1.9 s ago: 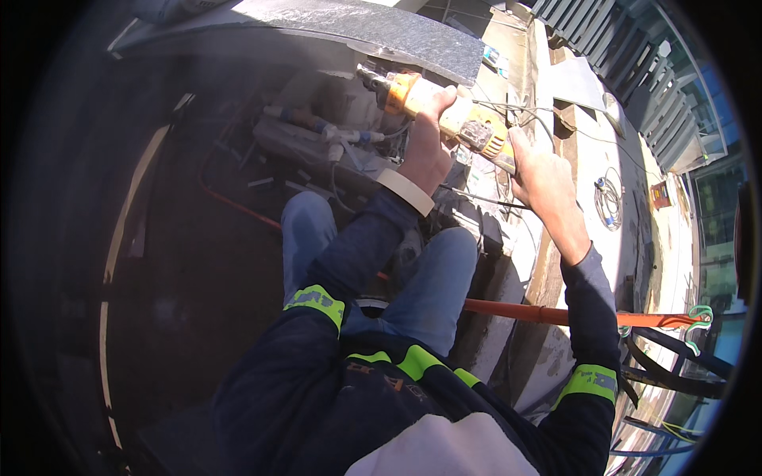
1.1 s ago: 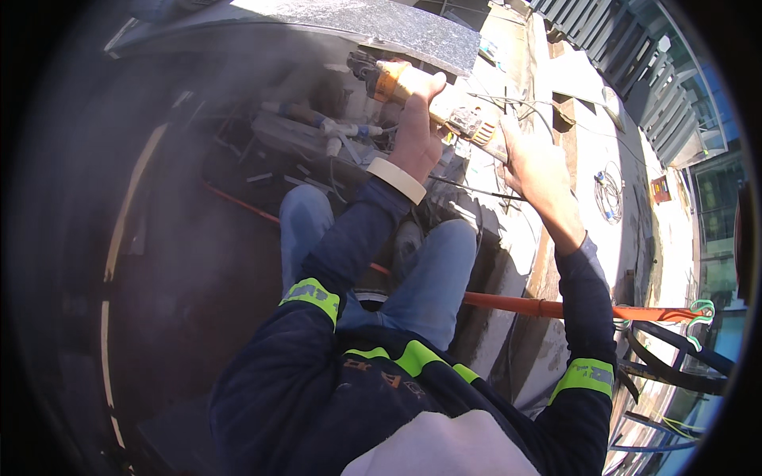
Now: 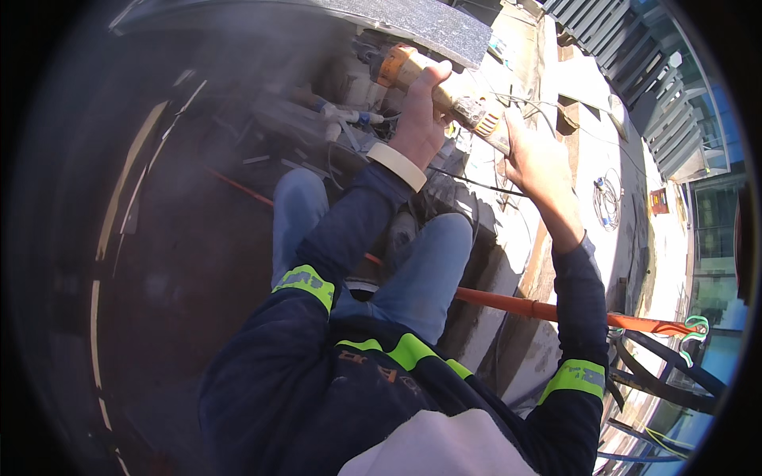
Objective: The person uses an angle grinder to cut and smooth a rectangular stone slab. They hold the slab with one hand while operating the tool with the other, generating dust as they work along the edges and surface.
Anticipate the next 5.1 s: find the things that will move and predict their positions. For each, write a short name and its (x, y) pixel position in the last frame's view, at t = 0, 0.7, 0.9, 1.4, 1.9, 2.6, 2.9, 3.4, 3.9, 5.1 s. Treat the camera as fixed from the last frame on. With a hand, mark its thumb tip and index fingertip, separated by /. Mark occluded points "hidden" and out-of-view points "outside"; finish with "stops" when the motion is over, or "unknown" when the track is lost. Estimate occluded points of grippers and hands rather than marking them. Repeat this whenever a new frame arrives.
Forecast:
yellow-orange angle grinder: (433, 87) (452, 104) (458, 104) (442, 93) (432, 86) (426, 82) (415, 74) (449, 96) (432, 87) (454, 94)
left hand: (440, 67)/(445, 67) (463, 87)/(462, 84) (473, 91)/(460, 85) (451, 76)/(451, 76) (440, 69)/(445, 69) (434, 64)/(440, 64) (422, 57)/(430, 59) (457, 78)/(464, 78) (440, 67)/(451, 68) (444, 70)/(452, 72)
right hand: (513, 150)/(508, 110) (534, 164)/(529, 128) (533, 166)/(530, 130) (519, 151)/(515, 113) (511, 152)/(510, 111) (509, 147)/(504, 107) (503, 135)/(497, 104) (530, 171)/(527, 130) (510, 156)/(509, 113) (521, 156)/(524, 133)

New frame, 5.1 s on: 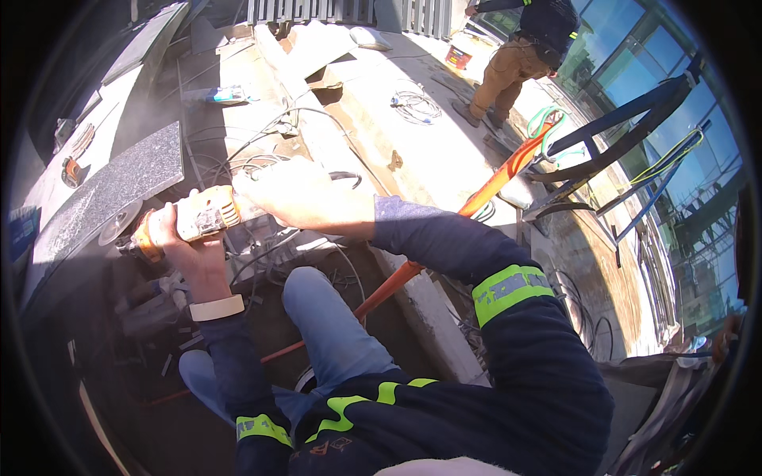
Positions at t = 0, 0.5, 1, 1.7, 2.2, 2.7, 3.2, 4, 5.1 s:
yellow-orange angle grinder: (185, 221) (168, 230) (197, 217) (167, 228) (187, 221) (195, 218) (190, 218) (173, 225) (198, 217)
left hand: (168, 209)/(176, 200) (155, 213)/(164, 203) (184, 202)/(195, 191) (151, 212)/(160, 204) (175, 204)/(181, 194) (182, 203)/(190, 196) (178, 203)/(184, 198) (159, 207)/(166, 200) (190, 197)/(195, 188)
right hand: (262, 204)/(247, 187) (253, 208)/(224, 188) (288, 195)/(257, 173) (256, 198)/(226, 180) (284, 192)/(248, 170) (295, 190)/(258, 167) (286, 192)/(251, 172) (263, 199)/(230, 178) (298, 191)/(265, 170)

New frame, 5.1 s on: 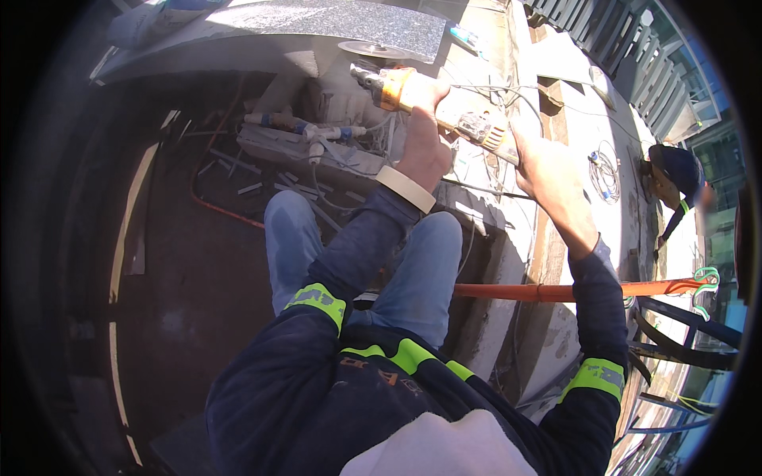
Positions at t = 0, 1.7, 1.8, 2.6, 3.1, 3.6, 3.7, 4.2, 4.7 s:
yellow-orange angle grinder: (433, 105) (439, 109) (440, 110) (406, 90) (414, 96) (444, 111) (443, 110) (418, 96) (410, 91)
left hand: (442, 85)/(449, 83) (444, 89)/(452, 91) (445, 90)/(453, 90) (407, 68)/(415, 68) (419, 72)/(429, 74) (452, 88)/(460, 88) (451, 87)/(459, 88) (423, 74)/(434, 76) (416, 69)/(426, 71)
right hand: (526, 162)/(517, 124) (529, 161)/(521, 132) (529, 164)/(521, 132) (497, 139)/(485, 99) (508, 146)/(496, 110) (533, 169)/(525, 131) (533, 168)/(525, 129) (512, 149)/(501, 110) (505, 140)/(492, 106)

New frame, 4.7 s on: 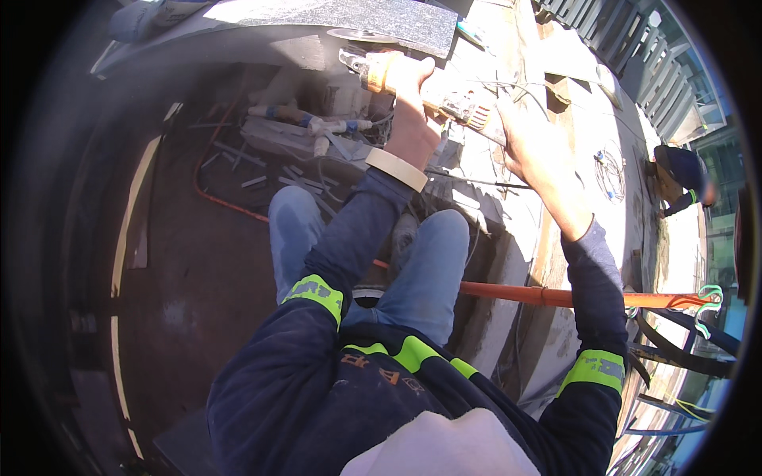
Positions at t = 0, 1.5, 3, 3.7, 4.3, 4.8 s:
yellow-orange angle grinder: (417, 87) (441, 98) (417, 83) (417, 82) (434, 91) (420, 84)
left hand: (424, 65)/(433, 67) (453, 81)/(455, 79) (424, 59)/(429, 61) (424, 59)/(430, 61) (446, 76)/(447, 73) (426, 61)/(434, 61)
right hand: (512, 139)/(500, 104) (532, 159)/(522, 117) (509, 137)/(497, 99) (508, 137)/(497, 94) (524, 152)/(515, 110) (512, 136)/(502, 100)

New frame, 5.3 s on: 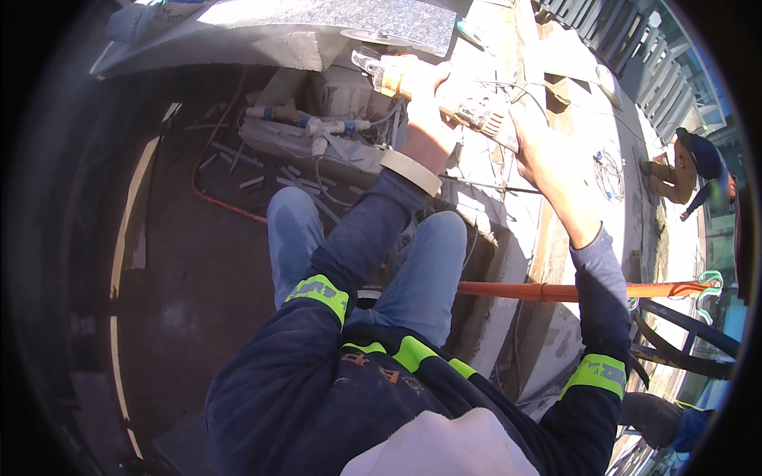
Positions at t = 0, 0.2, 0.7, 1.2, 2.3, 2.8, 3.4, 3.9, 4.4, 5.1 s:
left hand: (444, 74)/(446, 72) (430, 63)/(437, 64) (449, 81)/(450, 79) (440, 69)/(444, 70) (452, 77)/(453, 76) (446, 76)/(450, 73) (435, 64)/(440, 67) (440, 71)/(443, 72) (453, 76)/(452, 76) (456, 84)/(459, 71)
right hand: (526, 145)/(513, 106) (514, 137)/(502, 100) (530, 159)/(521, 115) (525, 147)/(513, 109) (536, 162)/(527, 121) (529, 162)/(521, 118) (518, 144)/(510, 109) (527, 154)/(517, 113) (537, 151)/(525, 120) (542, 158)/(532, 121)

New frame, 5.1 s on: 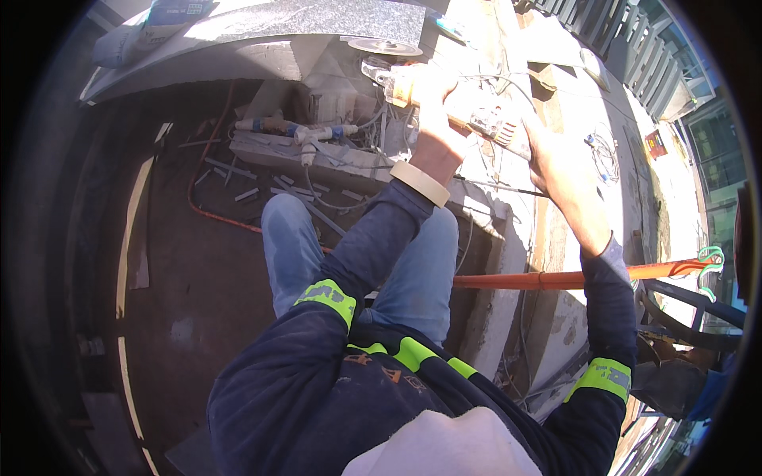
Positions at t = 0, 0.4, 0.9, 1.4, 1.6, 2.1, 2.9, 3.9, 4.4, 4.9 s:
yellow-orange angle grinder: (441, 100) (440, 98) (430, 97) (433, 98) (441, 100) (454, 104) (465, 111) (435, 94) (448, 100) (436, 95)
left hand: (453, 87)/(455, 74) (456, 80)/(454, 78) (442, 75)/(441, 73) (441, 74)/(443, 75) (452, 78)/(451, 76) (465, 80)/(466, 78) (476, 91)/(478, 89) (439, 68)/(444, 70) (461, 76)/(460, 76) (441, 67)/(449, 70)
right hand: (542, 154)/(529, 118) (538, 153)/(526, 118) (524, 151)/(513, 107) (531, 147)/(519, 112) (538, 153)/(527, 120) (550, 160)/(540, 128) (558, 167)/(549, 139) (527, 148)/(518, 115) (541, 158)/(532, 123) (529, 148)/(519, 110)

